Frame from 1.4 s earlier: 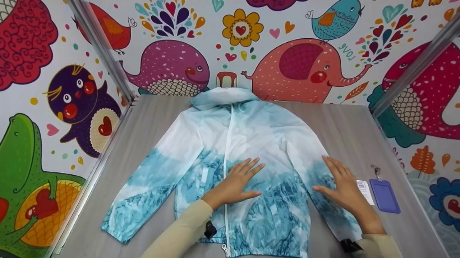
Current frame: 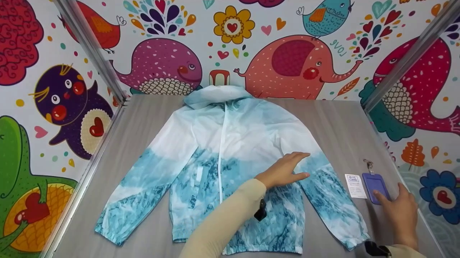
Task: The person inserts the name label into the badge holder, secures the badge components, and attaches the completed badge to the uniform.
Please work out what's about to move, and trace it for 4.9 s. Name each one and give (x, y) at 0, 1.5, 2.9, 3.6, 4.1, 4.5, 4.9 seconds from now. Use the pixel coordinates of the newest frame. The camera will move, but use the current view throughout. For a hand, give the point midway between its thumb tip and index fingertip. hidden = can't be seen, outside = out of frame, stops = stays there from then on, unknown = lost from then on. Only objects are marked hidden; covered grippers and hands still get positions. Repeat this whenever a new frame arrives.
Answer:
blue badge holder frame: (376, 188) (376, 188) (376, 187) (375, 177) (358, 166) (336, 162) (315, 162)
blue badge holder back plate: (376, 188) (376, 188) (376, 187) (375, 177) (358, 166) (336, 163) (315, 163)
metal badge clip with clear strap: (369, 165) (369, 165) (372, 163) (369, 153) (353, 141) (330, 136) (305, 137)
left hand: (310, 167) (358, 175) (359, 181) (353, 173) (337, 160) (323, 154) (305, 151)
right hand: (389, 190) (385, 202) (389, 202) (386, 190) (368, 180) (346, 175) (324, 174)

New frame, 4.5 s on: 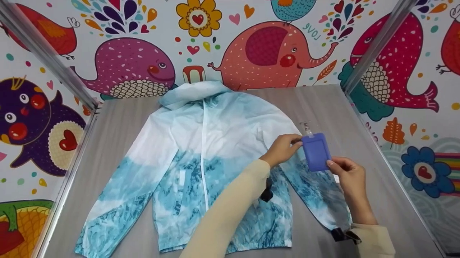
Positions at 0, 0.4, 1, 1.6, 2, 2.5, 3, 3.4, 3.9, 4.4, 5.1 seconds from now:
blue badge holder frame: (316, 152) (295, 154) (262, 155) (238, 161) (228, 164) (225, 168) (225, 170) (226, 171) (224, 172) (222, 173) (221, 175)
blue badge holder back plate: (316, 153) (295, 155) (262, 156) (238, 162) (228, 165) (225, 168) (226, 170) (226, 172) (224, 173) (222, 174) (221, 176)
metal badge clip with clear strap: (307, 127) (283, 130) (253, 131) (228, 137) (218, 140) (216, 142) (217, 143) (218, 144) (218, 146) (218, 149) (217, 154)
left hand: (305, 144) (286, 143) (254, 143) (230, 150) (220, 153) (218, 155) (220, 155) (220, 157) (219, 160) (218, 162) (217, 167)
right hand: (329, 163) (307, 164) (273, 166) (249, 172) (239, 177) (237, 171) (232, 143) (222, 136) (219, 140) (219, 147) (217, 154)

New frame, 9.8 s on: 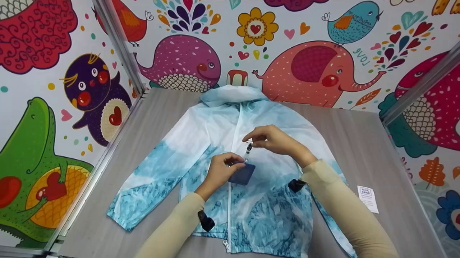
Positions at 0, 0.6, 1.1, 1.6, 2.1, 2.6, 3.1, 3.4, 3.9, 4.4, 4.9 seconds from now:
metal badge clip with clear strap: (249, 147) (252, 149) (259, 154) (265, 162) (269, 166) (269, 168) stops
right hand: (247, 146) (250, 147) (258, 153) (265, 161) (271, 166) (272, 167) (274, 170) (274, 171) (273, 169) (262, 162) (252, 170)

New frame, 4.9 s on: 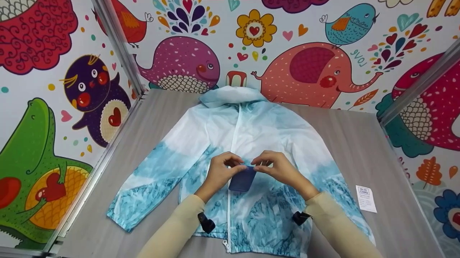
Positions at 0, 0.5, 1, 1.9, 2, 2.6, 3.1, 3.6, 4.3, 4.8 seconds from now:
blue badge holder frame: (242, 179) (247, 175) stops
blue badge holder back plate: (242, 179) (247, 175) stops
left hand: (245, 168) (243, 172) (240, 181) (245, 182) (245, 182) (245, 181) (246, 180) stops
right hand: (252, 170) (256, 168) (262, 166) (265, 169) (265, 170) (260, 179) stops

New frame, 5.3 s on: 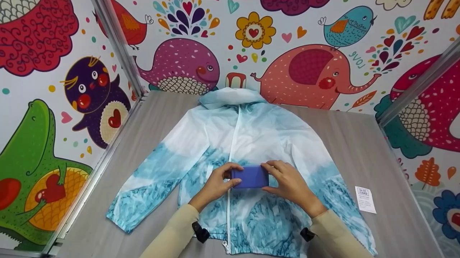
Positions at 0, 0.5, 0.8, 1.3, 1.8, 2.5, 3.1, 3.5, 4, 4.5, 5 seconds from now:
blue badge holder frame: (250, 177) (250, 177) (250, 177) (251, 177) (250, 177) (247, 177) (243, 176) (242, 175) (243, 174) (240, 174) (235, 173)
blue badge holder back plate: (250, 177) (250, 177) (250, 177) (251, 177) (252, 177) (257, 177) (261, 175) (262, 175) (263, 175) (266, 175) (272, 177)
left hand: (242, 178) (242, 176) (242, 176) (242, 175) (242, 175) (238, 174) (234, 177) (233, 177) (233, 177) (231, 177) (227, 176)
right hand: (262, 180) (263, 181) (263, 181) (263, 181) (264, 182) (267, 181) (271, 181) (271, 181) (273, 180) (275, 180) (283, 183)

